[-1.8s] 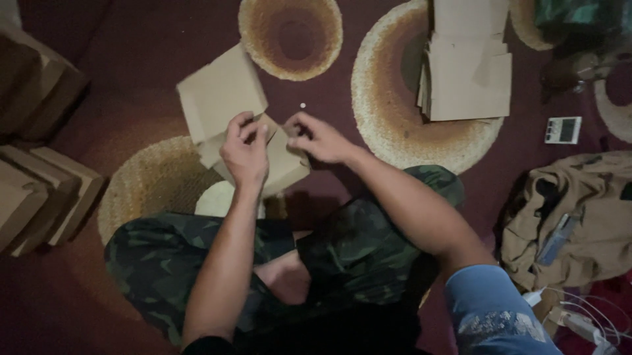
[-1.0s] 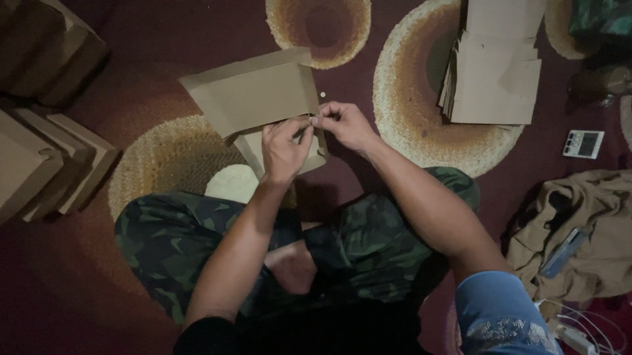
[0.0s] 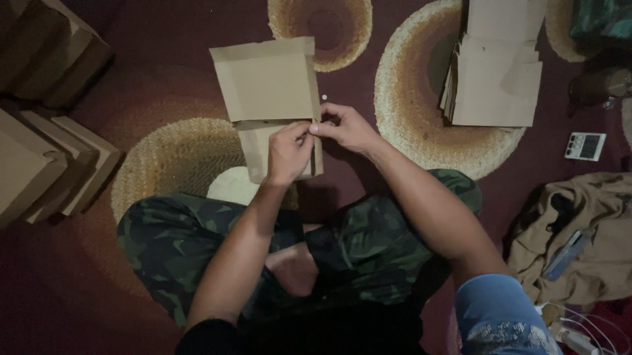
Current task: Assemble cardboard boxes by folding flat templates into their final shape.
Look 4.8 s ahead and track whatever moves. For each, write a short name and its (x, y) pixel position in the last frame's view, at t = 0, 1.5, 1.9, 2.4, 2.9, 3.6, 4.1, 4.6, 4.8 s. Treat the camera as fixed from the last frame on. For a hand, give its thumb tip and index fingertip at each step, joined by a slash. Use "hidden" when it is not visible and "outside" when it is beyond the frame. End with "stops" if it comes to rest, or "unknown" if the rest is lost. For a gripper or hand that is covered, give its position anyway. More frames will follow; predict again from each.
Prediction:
brown cardboard box: (272, 108) (351, 103) (348, 107) (347, 115) (347, 125) (348, 122) (305, 105) (318, 106) (317, 120)
left hand: (312, 130)/(316, 126) (315, 135)/(315, 116) (305, 125)/(311, 117) (304, 122)/(304, 119) (310, 123)/(308, 120) (319, 128)/(318, 121) (267, 122)/(259, 89) (269, 112)/(282, 95) (283, 111)/(293, 118)
right hand: (311, 130)/(312, 118) (328, 118)/(321, 114) (335, 104)/(338, 95) (331, 106)/(311, 107) (329, 112)/(315, 108) (333, 119)/(326, 109) (362, 90)/(377, 71) (347, 86)/(362, 65) (336, 92)/(357, 66)

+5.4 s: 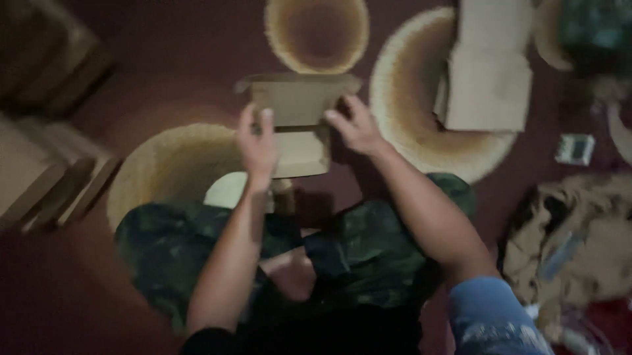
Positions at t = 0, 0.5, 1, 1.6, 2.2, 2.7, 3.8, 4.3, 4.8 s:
brown cardboard box: (296, 122) (302, 105) (291, 106) (279, 106) (274, 100) (270, 111) (288, 158) (279, 150) (278, 145)
left hand: (266, 113)/(255, 106) (315, 133)/(306, 116) (332, 144)/(317, 138) (334, 141)/(318, 137) (313, 131)/(308, 132) (301, 139)/(297, 139) (328, 171)/(326, 168) (317, 168)/(310, 164) (316, 167)/(314, 164)
right hand: (326, 108)/(333, 93) (318, 118)/(332, 86) (308, 142)/(308, 100) (302, 148)/(302, 102) (317, 125)/(311, 105) (318, 129)/(308, 117) (330, 164)/(332, 162) (325, 161)/(328, 161) (324, 163)/(328, 162)

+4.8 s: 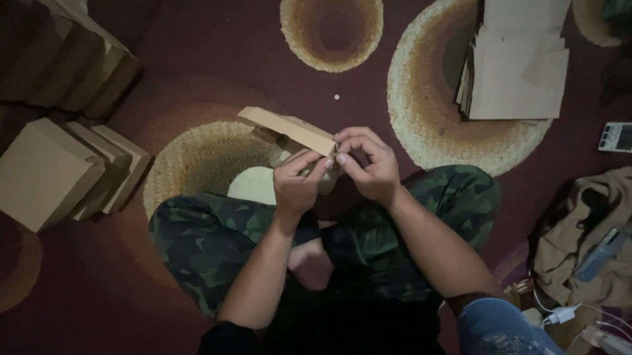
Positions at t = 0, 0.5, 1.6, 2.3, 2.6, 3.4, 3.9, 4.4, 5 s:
brown cardboard box: (293, 138) (294, 139) (313, 139) (307, 145) (308, 113) (317, 112) (321, 112) stops
left hand: (331, 159)/(329, 156) (329, 158)/(327, 154) (303, 139)/(291, 127) (275, 140)/(264, 129) (303, 146)/(304, 143) (325, 158)/(321, 157) (322, 156)/(320, 155) stops
right hand: (337, 155)/(342, 154) (335, 162)/(335, 156) (343, 146)/(345, 139) (377, 119)/(385, 113) (350, 148)/(344, 138) (337, 154)/(340, 150) (338, 154)/(340, 154) (333, 157)/(334, 146) (332, 159)/(334, 149)

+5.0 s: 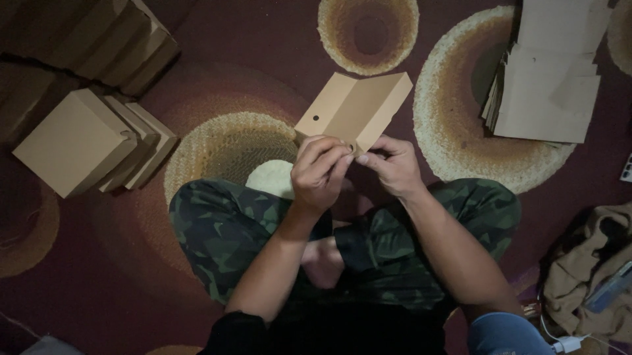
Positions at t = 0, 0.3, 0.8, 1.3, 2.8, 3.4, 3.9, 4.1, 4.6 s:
brown cardboard box: (354, 112) (356, 113) (355, 111) (344, 110) (317, 107) (348, 88) (350, 97) stops
left hand: (350, 151)/(349, 150) (351, 152)/(350, 152) (353, 154)/(358, 152) (356, 155)/(354, 152) (288, 132)/(278, 122) (312, 138)/(296, 118) (348, 145)/(341, 132) (346, 144)/(344, 128) (354, 147)/(349, 135)
right hand: (356, 158)/(359, 148) (356, 159)/(360, 151) (356, 156)/(360, 146) (360, 156)/(364, 146) (378, 129)/(386, 106) (367, 129)/(393, 85) (351, 156)/(368, 107) (354, 149)/(357, 123) (355, 148)/(355, 125)

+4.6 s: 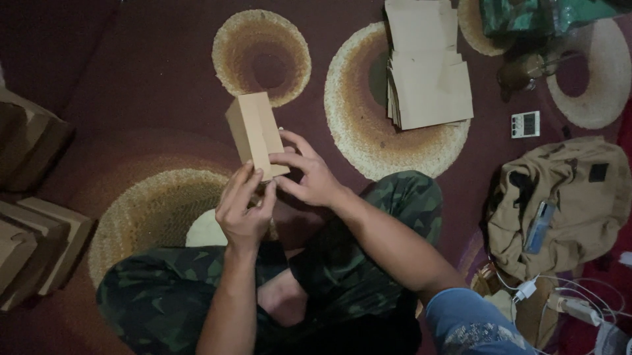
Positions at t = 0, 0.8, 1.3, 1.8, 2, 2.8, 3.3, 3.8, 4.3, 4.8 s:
brown cardboard box: (257, 135) (243, 141) (213, 103) (131, 95) (18, 159) outside stops
flat cardboard box template: (428, 64) (428, 64) (428, 64) (428, 64) (428, 64) (440, 60) (381, 80) (294, 129) (251, 113) (230, 125)
left hand: (271, 181)/(260, 171) (256, 190)/(216, 163) (185, 157)/(192, 131) (128, 138)/(119, 125) (107, 202)/(61, 183) (297, 208)/(291, 195) (297, 200)/(287, 181) (274, 191)/(271, 177) (293, 188)/(292, 184) (270, 183)/(270, 183)
right hand: (275, 180)/(267, 160) (276, 220)/(260, 159) (359, 220)/(360, 195) (392, 202)/(393, 181) (424, 134)/(431, 116) (408, 95)/(411, 98) (350, 117)/(350, 113) (342, 146)/(354, 142) (298, 139)/(297, 126) (289, 145)/(281, 130)

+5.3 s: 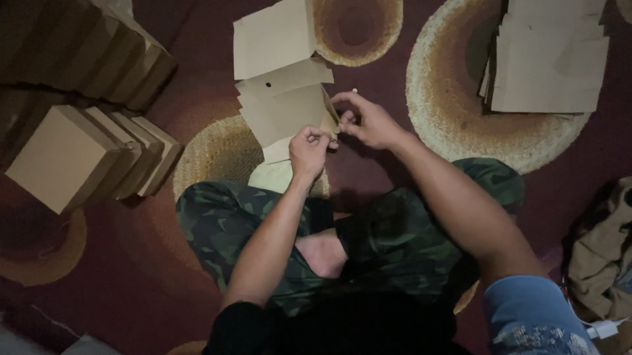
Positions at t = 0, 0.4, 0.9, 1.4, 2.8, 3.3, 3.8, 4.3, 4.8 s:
flat cardboard box template: (283, 84) (285, 83) (289, 84) (291, 84) (287, 84) (286, 84) (283, 84) (287, 86) (308, 84)
left hand: (329, 136)/(330, 139) (330, 136)/(332, 138) (332, 134)/(333, 136) (331, 132)/(331, 131) (334, 128)/(333, 123) (326, 129)/(329, 123) (326, 131)/(325, 121) (325, 132)/(326, 122) (311, 123)/(302, 113)
right hand: (343, 126)/(332, 98) (340, 130)/(331, 100) (344, 129)/(334, 100) (343, 130)/(334, 101) (340, 126)/(335, 97) (335, 129)/(334, 102) (332, 131)/(335, 121) (335, 132)/(335, 123) (358, 118)/(364, 104)

